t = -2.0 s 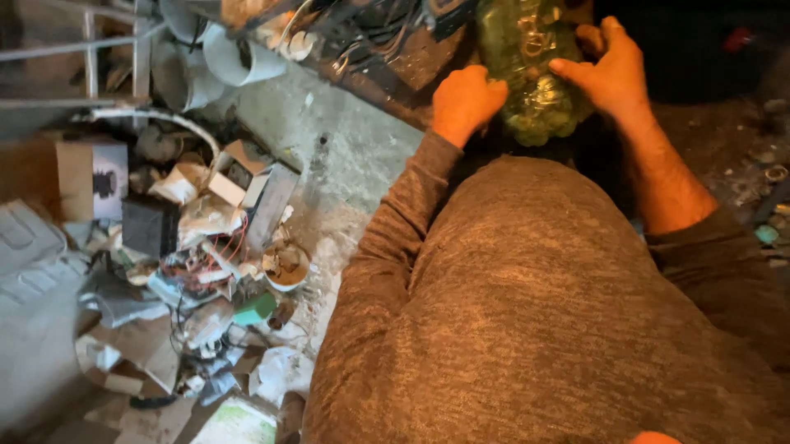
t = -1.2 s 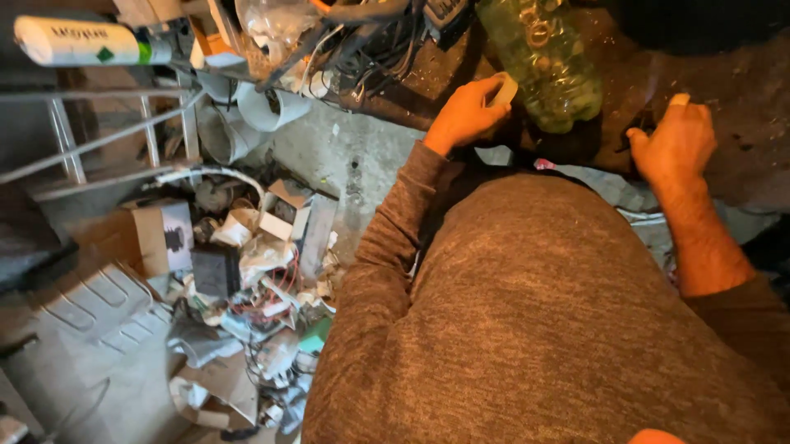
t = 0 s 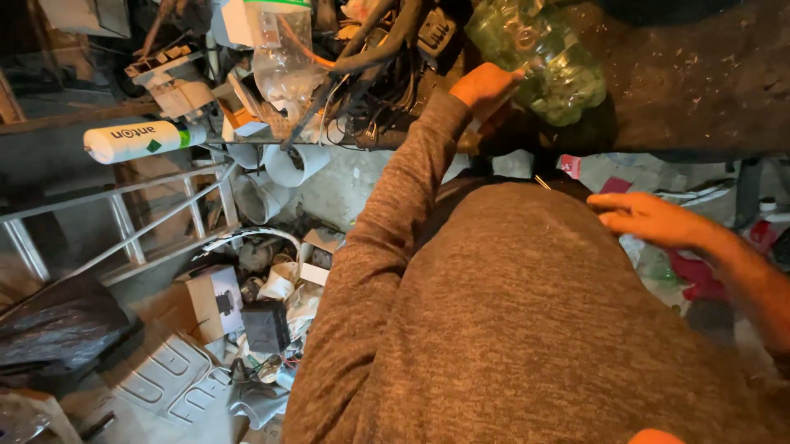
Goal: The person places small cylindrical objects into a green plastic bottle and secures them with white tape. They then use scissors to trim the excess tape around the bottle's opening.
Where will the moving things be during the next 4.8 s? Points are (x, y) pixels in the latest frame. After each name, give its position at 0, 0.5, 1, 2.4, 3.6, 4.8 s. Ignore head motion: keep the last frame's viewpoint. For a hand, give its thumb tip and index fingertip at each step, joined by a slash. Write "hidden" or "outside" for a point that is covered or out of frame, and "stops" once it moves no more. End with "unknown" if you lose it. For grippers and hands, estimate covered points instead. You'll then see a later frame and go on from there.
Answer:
roll of white tape: (497, 113) (497, 106) (507, 103) (484, 108) (509, 88) hidden
black-handled scissors: (547, 186) (553, 179) (563, 185) (581, 199) (564, 131) outside
left hand: (525, 70)/(506, 91) (526, 69)/(524, 87) (534, 66)/(515, 74) (519, 70)/(497, 92) (539, 51)/(529, 74) (533, 57)/(512, 55)
right hand: (605, 223)/(590, 203) (607, 204)/(593, 190) (614, 211)/(601, 198) (608, 221)/(585, 184) (591, 143)/(576, 103) (594, 28)/(613, 5)

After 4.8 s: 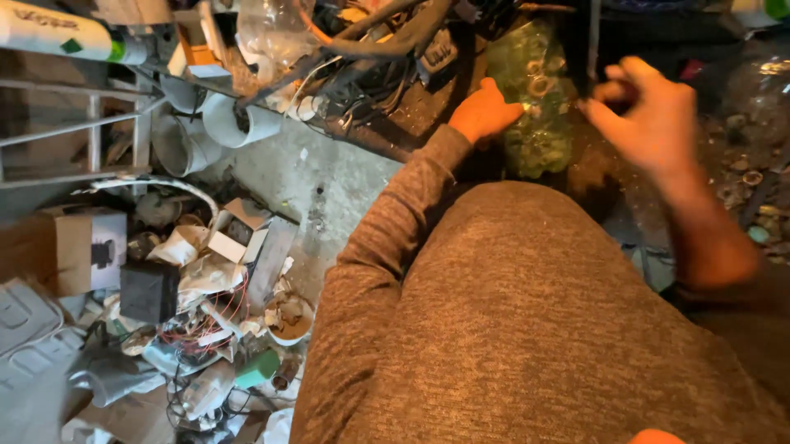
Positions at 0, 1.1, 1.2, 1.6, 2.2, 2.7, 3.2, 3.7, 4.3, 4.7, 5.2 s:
green plastic bottle: (533, 96) (522, 69) (521, 68) (522, 68) (532, 99) stops
roll of white tape: hidden (490, 131) (490, 132) (491, 133) (487, 127) (483, 123) (482, 120) (484, 121) (448, 107) (448, 89) (450, 93)
black-handled scissors: (594, 67) (511, 89) (510, 89) (512, 89) (552, 97) (530, 152) (538, 150) (523, 147) (532, 149) (530, 166) (624, 120)
left hand: (522, 105)/(503, 95) (496, 77)/(505, 92) (498, 78)/(508, 89) (499, 77)/(512, 88) (496, 139)/(495, 112) (490, 135)/(494, 107) (487, 131)/(491, 101) (489, 131)/(490, 103) (466, 123)/(464, 98) (475, 119)/(472, 108) (514, 114)/(495, 104)
right hand: (592, 102)/(613, 88) (492, 104)/(521, 54) (495, 98)/(520, 62) (498, 104)/(518, 62) (551, 125)/(555, 96) (545, 171)/(536, 154) (556, 169)/(568, 185) (530, 150)/(529, 169) (540, 164)/(541, 171) (542, 186)/(546, 183) (617, 152)/(639, 137)

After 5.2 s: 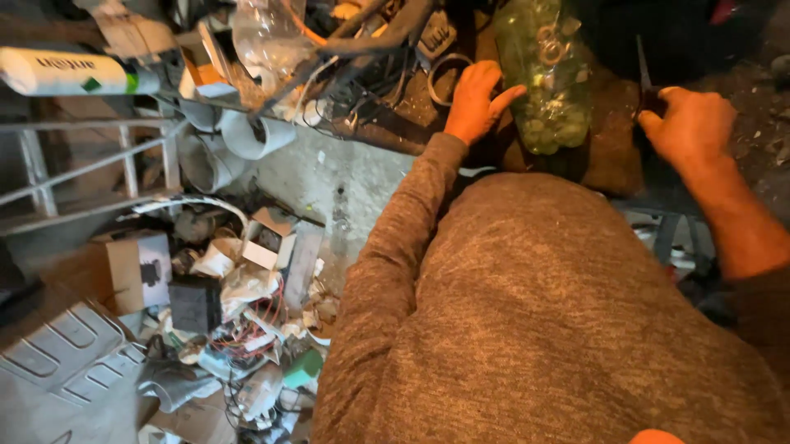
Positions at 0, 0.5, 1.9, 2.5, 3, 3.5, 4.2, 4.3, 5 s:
green plastic bottle: (544, 72) (548, 66) (566, 84) (570, 69) (565, 68) (566, 61) (342, 201) (282, 265) (133, 394)
black-handled scissors: (646, 81) (627, 71) (623, 77) hidden hidden hidden (590, 134) (590, 134) hidden
left hand: (521, 92)/(500, 84) (549, 98)/(511, 79) (589, 118)/(515, 63) (557, 66)/(528, 31) (552, 73)/(523, 31) (560, 115)/(523, 48) (409, 246)/(338, 201) (373, 311)/(260, 280) (190, 435)/(138, 424)
right hand: (641, 117)/(664, 98) (634, 106)/(640, 103) (625, 85)/(651, 84) (604, 55)/(600, 21) (581, 67)/(622, 26) (552, 132)/(579, 60) (457, 193)/(380, 166) (378, 199)/(327, 207) (164, 334)/(154, 345)

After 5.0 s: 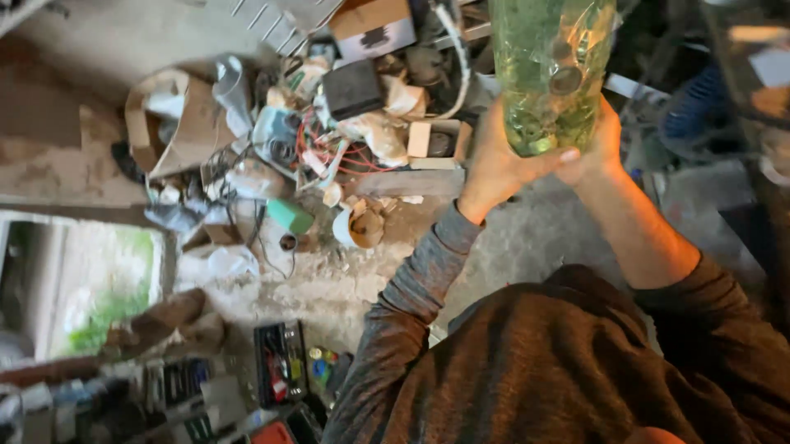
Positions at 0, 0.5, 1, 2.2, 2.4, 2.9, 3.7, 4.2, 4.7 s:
green plastic bottle: (551, 69) (355, 3) outside outside outside outside stops
left hand: (574, 156)/(539, 86) (406, 48)/(388, 34) outside outside outside outside outside outside outside
right hand: (593, 82)/(564, 74) (425, 13)/(422, 36) (366, 33)/(375, 30) unknown

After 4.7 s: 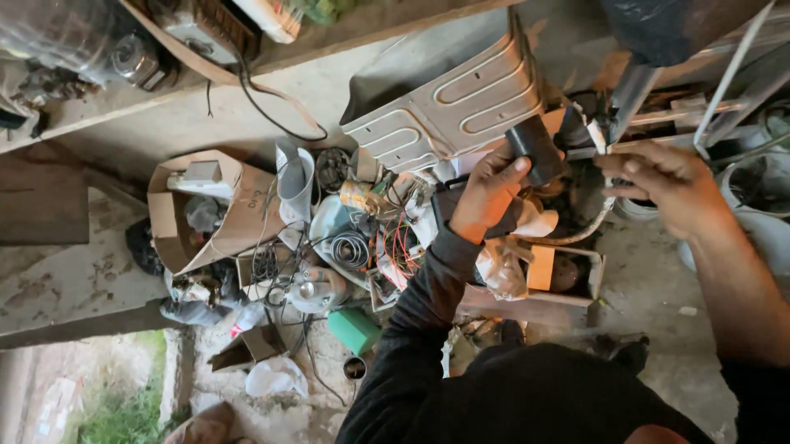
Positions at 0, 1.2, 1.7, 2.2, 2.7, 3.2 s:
black cylindrical part with metal end: (536, 150) (725, 295) outside outside outside outside
left hand: (525, 162)/(545, 140) (769, 332)/(782, 284) outside outside outside outside
right hand: (628, 164)/(612, 154) (761, 347)/(770, 306) outside outside outside outside

